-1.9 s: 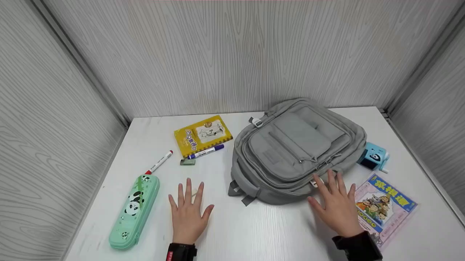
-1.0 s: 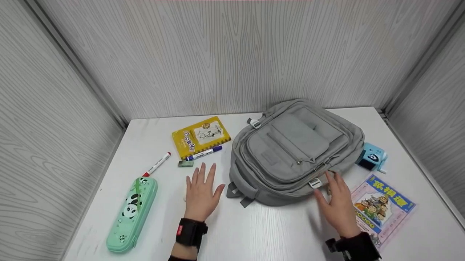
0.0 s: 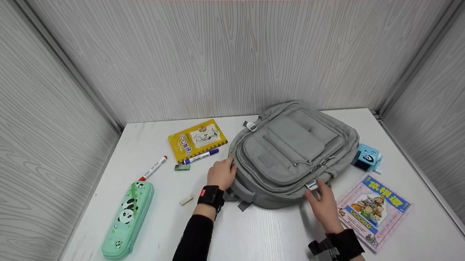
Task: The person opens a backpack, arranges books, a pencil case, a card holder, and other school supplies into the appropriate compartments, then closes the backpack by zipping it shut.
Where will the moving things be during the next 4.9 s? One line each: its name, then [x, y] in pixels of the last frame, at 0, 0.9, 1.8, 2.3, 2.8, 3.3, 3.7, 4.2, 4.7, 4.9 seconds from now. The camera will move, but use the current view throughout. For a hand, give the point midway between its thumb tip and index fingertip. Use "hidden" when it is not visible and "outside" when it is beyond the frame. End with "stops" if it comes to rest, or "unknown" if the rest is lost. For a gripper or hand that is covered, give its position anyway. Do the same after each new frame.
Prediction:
gray backpack: [292, 154] [276, 163] [268, 166] stops
left hand: [233, 159] [232, 195] [247, 214] [246, 210] [253, 209] stops
right hand: [310, 182] [301, 174] [302, 161] [318, 156] [315, 161] [317, 162] [317, 166] [320, 172] [322, 182] [322, 187]

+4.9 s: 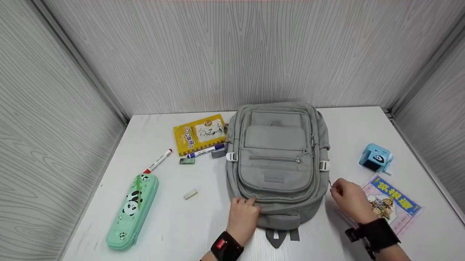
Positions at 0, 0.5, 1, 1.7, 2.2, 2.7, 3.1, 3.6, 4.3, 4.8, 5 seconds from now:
left hand: [256, 205] [254, 205] [254, 205] [254, 205] [256, 205] [269, 212] [269, 214] [260, 215] [228, 200] [216, 180] [216, 172]
right hand: [329, 186] [321, 199] [297, 210] [263, 214] [267, 213] [279, 203] [280, 206] stops

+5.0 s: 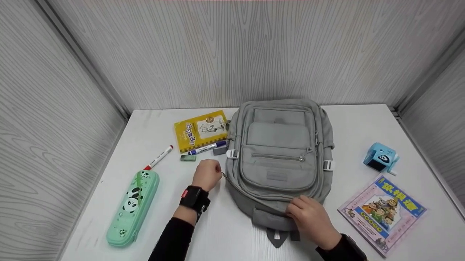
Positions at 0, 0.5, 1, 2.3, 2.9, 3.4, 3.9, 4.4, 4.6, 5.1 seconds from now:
left hand: [217, 170] [216, 157] [216, 147] [190, 190] [185, 169] [183, 139] [186, 140] [186, 143] stops

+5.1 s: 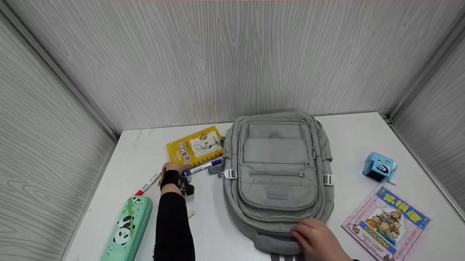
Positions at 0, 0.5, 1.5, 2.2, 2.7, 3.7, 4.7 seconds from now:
yellow book: [195, 146] [194, 144] [181, 167] [208, 238] [212, 243] [214, 247] [204, 244]
left hand: [181, 164] [177, 154] [146, 153] [180, 201] [186, 214] [188, 243] [179, 241]
right hand: [288, 230] [288, 231] [288, 231] [290, 231] [290, 231] [289, 230] [297, 163]

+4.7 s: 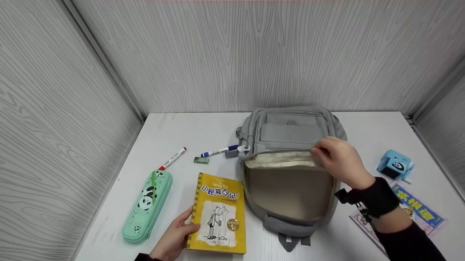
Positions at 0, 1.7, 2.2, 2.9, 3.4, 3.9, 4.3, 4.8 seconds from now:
right hand: [311, 148] [313, 149] [312, 151] [309, 166] [304, 196] [312, 208] [390, 208] [408, 226]

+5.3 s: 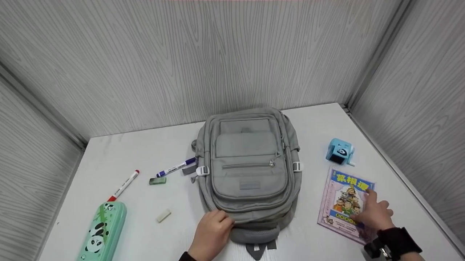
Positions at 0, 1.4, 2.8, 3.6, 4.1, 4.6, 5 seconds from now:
pink illustrated book: [347, 205] [341, 207] [305, 234] [252, 187] hidden hidden hidden
left hand: [230, 220] [230, 219] [221, 159] [221, 163] [222, 165] [222, 176] [224, 205]
right hand: [356, 200] [355, 212] [326, 215] [267, 164] unknown

